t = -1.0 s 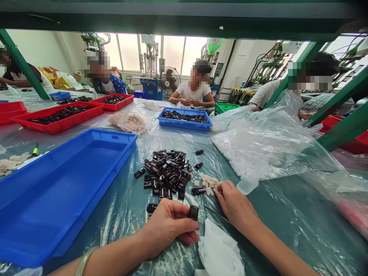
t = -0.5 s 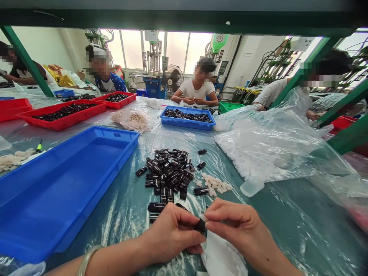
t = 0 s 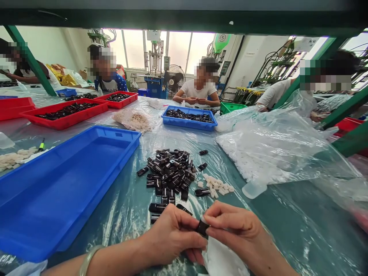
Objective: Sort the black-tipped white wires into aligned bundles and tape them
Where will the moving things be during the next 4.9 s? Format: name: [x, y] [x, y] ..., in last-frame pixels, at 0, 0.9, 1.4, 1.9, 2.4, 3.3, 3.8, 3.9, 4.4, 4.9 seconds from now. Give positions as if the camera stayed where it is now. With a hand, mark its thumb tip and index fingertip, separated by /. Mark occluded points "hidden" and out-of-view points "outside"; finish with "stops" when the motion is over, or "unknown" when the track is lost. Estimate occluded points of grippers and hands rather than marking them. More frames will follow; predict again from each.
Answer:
black plastic shell: [202, 228] [195, 219] [201, 226] [203, 227] [201, 224] [201, 226] [201, 225] [201, 226] [200, 225] [200, 222]
small white plastic insert: [204, 219] [196, 178] [209, 207] [204, 220] [202, 218] [203, 214] [203, 212] [203, 213] [202, 215] hidden
left hand: [210, 245]/[210, 248] [196, 204]/[201, 226] [209, 227]/[209, 240] [211, 232]/[210, 243] [206, 231]/[208, 245] [208, 228]/[207, 243] [208, 228]/[209, 239] [208, 228]/[209, 240] [209, 227]/[207, 242] [202, 213]/[209, 234]
right hand: [207, 226]/[206, 237] [199, 179]/[197, 184] [206, 209]/[210, 208] [207, 223]/[202, 221] [206, 222]/[200, 222] [206, 220]/[201, 212] [207, 222]/[202, 213] [207, 223]/[202, 215] [207, 223]/[201, 216] [209, 213]/[199, 207]

